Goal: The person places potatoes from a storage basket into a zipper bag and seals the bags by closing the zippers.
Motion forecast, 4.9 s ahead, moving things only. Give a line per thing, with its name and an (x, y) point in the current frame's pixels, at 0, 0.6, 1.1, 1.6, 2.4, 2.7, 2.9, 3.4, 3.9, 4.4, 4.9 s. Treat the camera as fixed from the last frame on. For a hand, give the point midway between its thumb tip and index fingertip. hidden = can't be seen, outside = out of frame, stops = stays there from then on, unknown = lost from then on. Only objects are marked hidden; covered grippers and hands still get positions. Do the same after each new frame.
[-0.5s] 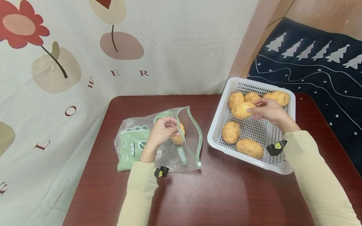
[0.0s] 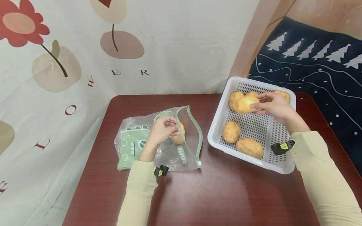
small smooth yellow potato: (247, 105) (240, 101) (228, 103) (214, 111) (196, 126) (194, 129) (192, 131) (190, 133) (182, 146) stops
right hand: (249, 101) (243, 99) (231, 100) (217, 108) (197, 123) (193, 126) (191, 128) (188, 131) (186, 135) (187, 132) (193, 124)

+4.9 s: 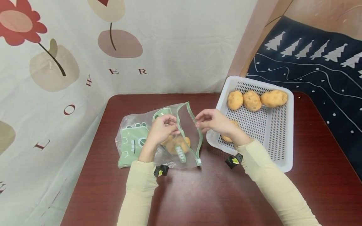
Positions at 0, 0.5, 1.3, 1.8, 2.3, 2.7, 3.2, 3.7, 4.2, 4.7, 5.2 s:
right hand: (192, 123) (200, 114) (218, 107) (227, 105) (234, 107) (234, 111) (231, 118) (229, 121) (229, 122) (228, 123) (232, 119)

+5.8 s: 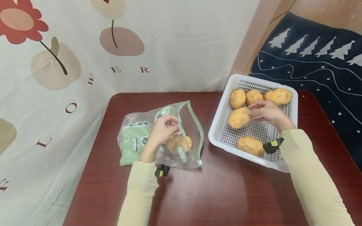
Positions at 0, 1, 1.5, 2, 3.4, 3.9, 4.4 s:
plump speckled potato: (240, 118) (244, 108) (241, 104) (233, 103) (199, 121) (196, 121) (193, 121)
right hand: (243, 110) (249, 99) (245, 95) (237, 95) (201, 112) (196, 113) (193, 114)

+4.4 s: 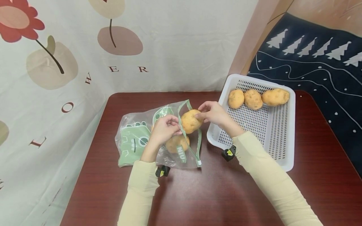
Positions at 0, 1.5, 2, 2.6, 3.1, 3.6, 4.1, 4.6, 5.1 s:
plump speckled potato: (192, 121) (181, 124) (178, 122) stops
right hand: (192, 114) (183, 121) (186, 120) (187, 116) (190, 113) (198, 108) (209, 105) (222, 104) (230, 104)

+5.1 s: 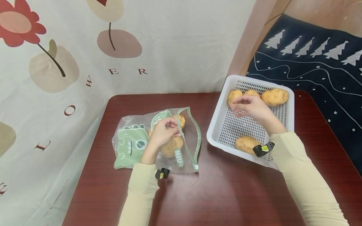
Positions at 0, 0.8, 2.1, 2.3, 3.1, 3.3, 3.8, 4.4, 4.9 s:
right hand: (229, 105) (243, 115) (243, 128) (242, 126) (244, 122) (244, 124) (244, 132) (244, 129) (249, 126)

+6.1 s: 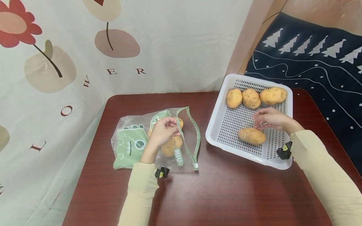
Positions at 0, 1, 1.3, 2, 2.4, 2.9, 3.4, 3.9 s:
long oval potato: (252, 136) (256, 144) (256, 144) (257, 144) (256, 144) (256, 144) (254, 139) (253, 133)
right hand: (249, 119) (255, 118) (252, 123) (244, 133) (244, 135) (245, 137) (244, 131) (247, 124)

